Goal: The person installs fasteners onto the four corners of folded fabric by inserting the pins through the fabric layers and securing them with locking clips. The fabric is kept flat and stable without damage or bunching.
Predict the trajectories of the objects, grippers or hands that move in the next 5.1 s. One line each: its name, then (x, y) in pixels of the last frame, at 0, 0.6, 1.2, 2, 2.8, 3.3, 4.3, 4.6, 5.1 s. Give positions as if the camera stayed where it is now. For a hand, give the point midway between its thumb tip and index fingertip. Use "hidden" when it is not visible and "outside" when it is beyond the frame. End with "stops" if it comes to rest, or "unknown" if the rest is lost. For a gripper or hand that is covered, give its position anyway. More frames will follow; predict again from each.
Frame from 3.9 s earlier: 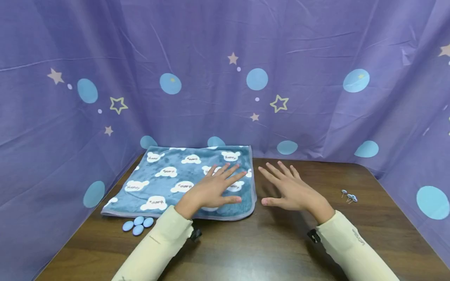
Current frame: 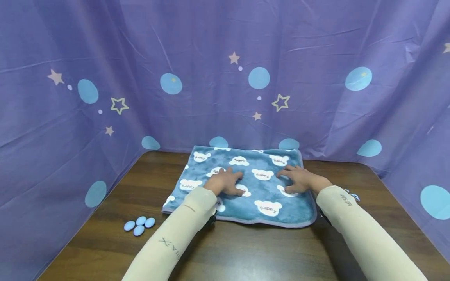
blue bear-print folded fabric: (245, 184) (255, 185) stops
left hand: (238, 186) (249, 183) (257, 188) (292, 209) (294, 224) (293, 224) (296, 194) (290, 187) (281, 177)
right hand: (274, 183) (286, 184) (291, 183) (325, 181) (349, 196) (347, 199) (346, 206) (340, 200) (332, 189)

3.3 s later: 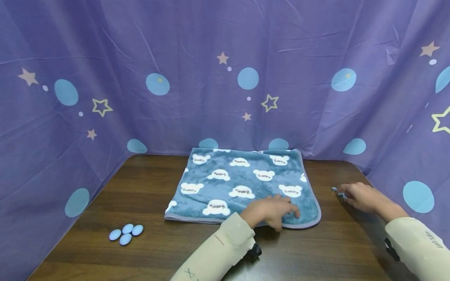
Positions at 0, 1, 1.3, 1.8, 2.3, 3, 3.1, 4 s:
small blue-headed pin: hidden hidden hidden (327, 185) (311, 174) (292, 168) (290, 168) (283, 165)
left hand: (285, 224) (287, 194) (281, 187) (272, 177) (268, 168) (267, 163) (267, 163) (271, 166)
right hand: (335, 197) (335, 204) (329, 198) (321, 188) (305, 175) (286, 171) (285, 170) (279, 166)

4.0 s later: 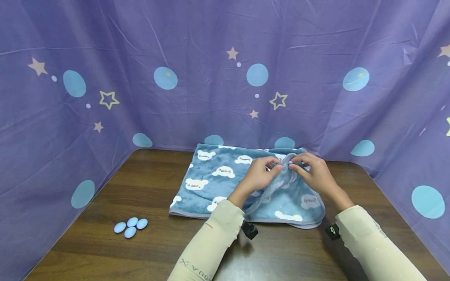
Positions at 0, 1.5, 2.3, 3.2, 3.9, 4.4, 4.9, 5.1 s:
light blue round locking cap: (142, 224) (142, 224) (142, 224) (142, 224) (142, 224) (142, 224) (145, 220) (146, 216)
left hand: (278, 166) (276, 166) (267, 175) (196, 190) (157, 209) (140, 226) (146, 223) (146, 218)

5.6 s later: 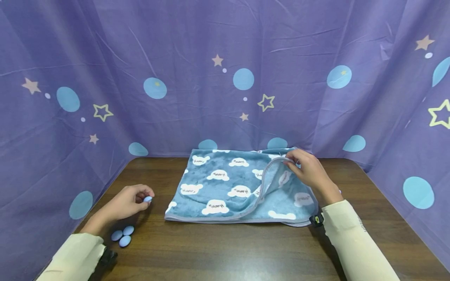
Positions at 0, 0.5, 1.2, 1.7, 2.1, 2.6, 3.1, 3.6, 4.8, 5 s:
light blue round locking cap: (148, 199) (170, 187) (208, 170) (236, 165) (252, 162) (264, 160) (265, 160) (266, 161) stops
left hand: (146, 201) (168, 187) (205, 170) (234, 165) (249, 161) (259, 159) (261, 160) (261, 161) (263, 163) (259, 161)
right hand: (281, 162) (280, 163) (277, 164) (273, 164) (271, 165) stops

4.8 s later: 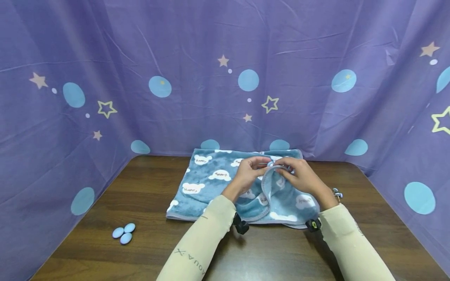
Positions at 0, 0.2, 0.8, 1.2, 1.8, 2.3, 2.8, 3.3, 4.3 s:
small blue-headed pin: hidden hidden hidden (271, 166) (252, 151) (233, 149) (226, 153) (226, 156) (226, 162)
left hand: (265, 164) (262, 162) (268, 170) (260, 164) (241, 153) (223, 150) (216, 154) (216, 159) (241, 175)
right hand: (270, 169) (272, 168) (273, 168) (280, 169) (308, 181) (328, 188) (334, 194) (331, 197) (327, 189)

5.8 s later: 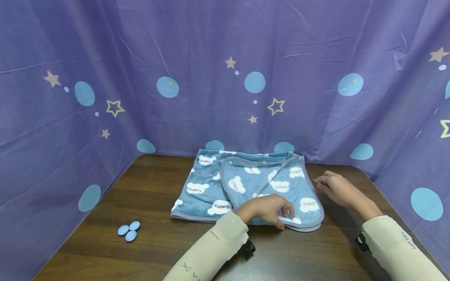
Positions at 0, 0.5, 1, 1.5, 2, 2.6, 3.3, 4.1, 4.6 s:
small blue-headed pin: (318, 183) (313, 183) (310, 177) (305, 173) (299, 180) (293, 176) hidden hidden hidden
left hand: (283, 223) (287, 210) (281, 190) (271, 176) (268, 171) (271, 172) stops
right hand: (312, 183) (308, 183) (304, 179) (300, 176) (293, 181) (290, 177) (290, 174) (288, 163) (291, 166)

